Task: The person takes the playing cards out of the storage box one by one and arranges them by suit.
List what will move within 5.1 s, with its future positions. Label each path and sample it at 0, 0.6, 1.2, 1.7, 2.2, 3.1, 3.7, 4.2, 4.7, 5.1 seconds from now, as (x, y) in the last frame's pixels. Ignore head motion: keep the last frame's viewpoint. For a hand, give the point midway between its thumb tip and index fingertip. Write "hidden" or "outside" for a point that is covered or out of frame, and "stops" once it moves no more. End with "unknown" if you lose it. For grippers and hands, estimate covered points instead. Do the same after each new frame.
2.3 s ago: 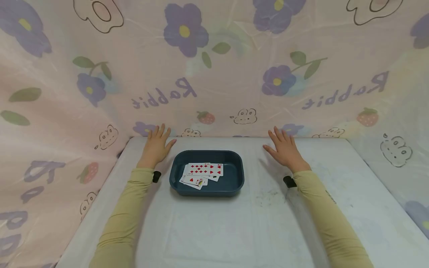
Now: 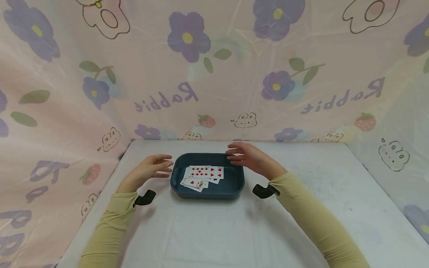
ten of diamonds playing card: (200, 172) (200, 172) (200, 172) (200, 173) (194, 176) (190, 180) (191, 179) (195, 175) (199, 171) (202, 168)
six of hearts playing card: (215, 173) (215, 173) (215, 173) (211, 174) (202, 173) (195, 172) hidden hidden (194, 177) (194, 177)
left hand: (172, 161) (173, 166) (175, 168) stops
right hand: (232, 146) (224, 154) (226, 161) (223, 162) (214, 164) (206, 165) (200, 172) (204, 170) (209, 170) (214, 164)

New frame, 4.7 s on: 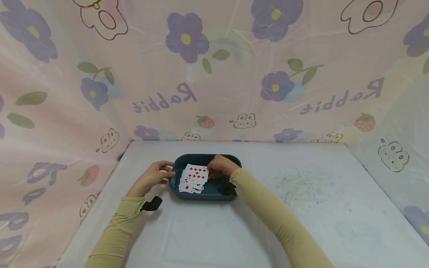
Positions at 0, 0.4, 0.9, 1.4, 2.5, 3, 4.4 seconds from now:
ten of diamonds playing card: (198, 172) (201, 169) (224, 147) (250, 145) (245, 158) stops
right hand: (208, 171) (212, 165) (238, 148) (261, 154) (256, 162) (259, 162) (207, 164)

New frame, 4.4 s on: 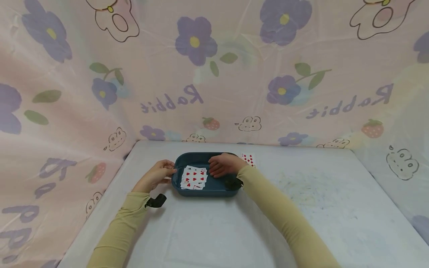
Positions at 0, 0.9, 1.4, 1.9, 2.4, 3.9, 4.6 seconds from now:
six of hearts playing card: (195, 176) (195, 178) (192, 179) (192, 179) (192, 179) (207, 170) (229, 150)
right hand: (211, 165) (206, 166) (206, 166) (203, 168) (201, 173) (217, 163) (242, 155)

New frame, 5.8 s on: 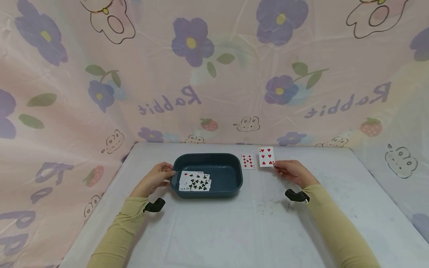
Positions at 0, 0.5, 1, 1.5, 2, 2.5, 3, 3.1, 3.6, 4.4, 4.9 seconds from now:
right hand: (277, 164) (277, 166) (277, 167) (277, 168) (276, 168) (273, 161) (240, 150) (234, 151) (215, 164) (203, 170) (203, 172)

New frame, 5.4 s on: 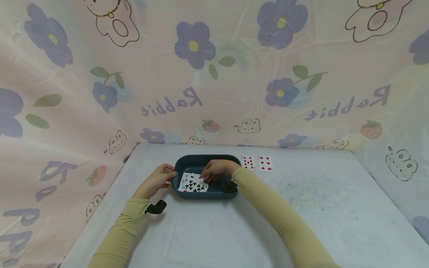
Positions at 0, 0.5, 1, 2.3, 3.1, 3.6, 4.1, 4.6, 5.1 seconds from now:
ten of clubs playing card: (197, 187) (197, 186) (197, 187) (197, 177) (208, 158) (228, 151) (247, 150) (273, 151) (286, 161)
right hand: (202, 178) (202, 173) (199, 174) (208, 175) (220, 159) (240, 154) (259, 155) (285, 157) (299, 167)

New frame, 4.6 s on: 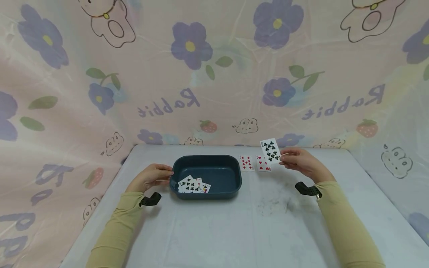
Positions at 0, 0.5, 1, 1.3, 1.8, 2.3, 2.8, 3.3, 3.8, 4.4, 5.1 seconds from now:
ten of clubs playing card: (271, 151) (284, 160) (283, 164) stops
right hand: (283, 157) (296, 166) (296, 169) (294, 168) (295, 166) (298, 164) (284, 149) (236, 147) (207, 162) (195, 172) (194, 182)

